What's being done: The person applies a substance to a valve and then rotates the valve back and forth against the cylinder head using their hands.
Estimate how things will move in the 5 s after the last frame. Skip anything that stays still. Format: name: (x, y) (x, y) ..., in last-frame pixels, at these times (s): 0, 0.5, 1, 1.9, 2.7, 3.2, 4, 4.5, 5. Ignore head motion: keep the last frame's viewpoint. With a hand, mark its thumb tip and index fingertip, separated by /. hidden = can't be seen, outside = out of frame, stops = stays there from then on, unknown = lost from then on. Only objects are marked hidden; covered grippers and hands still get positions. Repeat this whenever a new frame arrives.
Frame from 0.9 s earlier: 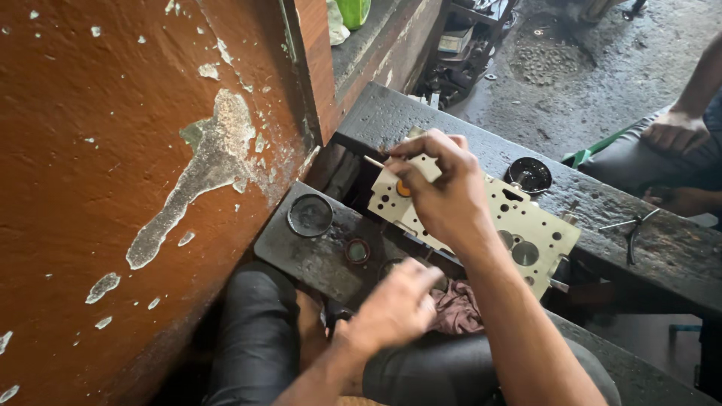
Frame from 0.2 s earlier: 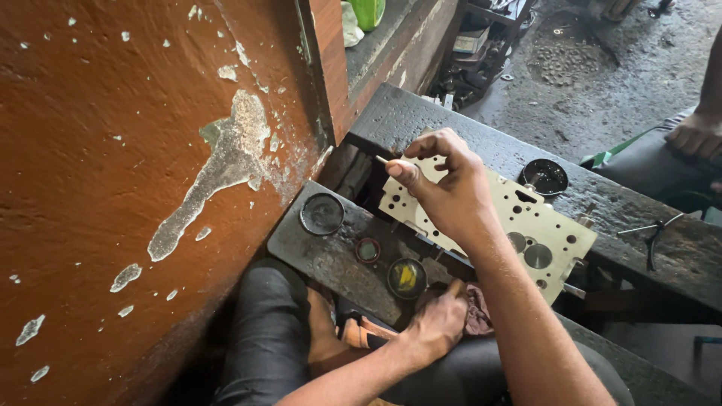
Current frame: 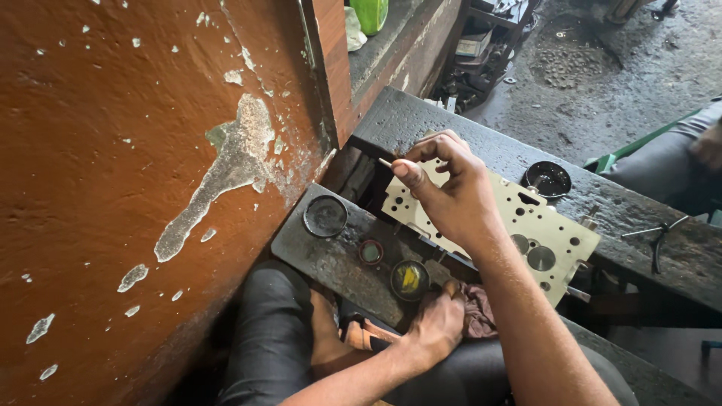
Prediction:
lapping stick with orange suction cup: (406, 161) (408, 160) (413, 176) (424, 188) (422, 179) (422, 180) (457, 155) (457, 151) (424, 170)
left hand: (452, 314)/(456, 300) (449, 321)/(453, 304) (450, 334)/(454, 312) (429, 193)/(419, 175) (441, 181)/(423, 170) (443, 207)/(416, 132) (456, 211)/(445, 129) (438, 149)/(442, 103) (416, 101)/(452, 69)
right hand: (394, 170)/(409, 164) (395, 168)/(410, 167) (402, 180)/(400, 165) (446, 151)/(449, 133) (481, 116)/(472, 125) (497, 96)/(469, 105) (455, 145)/(489, 118) (476, 113)/(505, 94) (459, 154)/(473, 127)

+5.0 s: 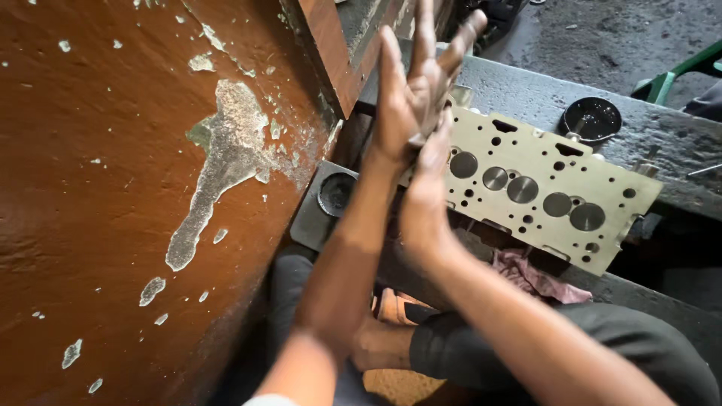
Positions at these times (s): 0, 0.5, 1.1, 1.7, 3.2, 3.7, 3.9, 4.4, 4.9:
lapping stick with orange suction cup: (415, 144) (424, 145) (449, 133) (404, 155) (408, 162) (502, 184) (452, 197) (400, 230) (409, 248)
steel engine valve: hidden hidden hidden hidden hidden (403, 204) (360, 232) (324, 255) (338, 246)
left hand: (390, 64)/(434, 11) (393, 86)/(419, 28) (419, 169)/(418, 95) (374, 61)/(407, 8) (319, 281)/(320, 268) (342, 280)/(339, 252) (329, 269)/(329, 241) (313, 252)/(307, 243) (341, 233)/(335, 226)
right hand: (457, 115)/(473, 78) (454, 109)/(467, 65) (497, 46)/(524, 14) (436, 138)/(452, 101) (417, 169)/(426, 130) (523, 139)/(507, 165) (468, 165)/(456, 189) (395, 262)/(407, 255) (400, 271)/(417, 259)

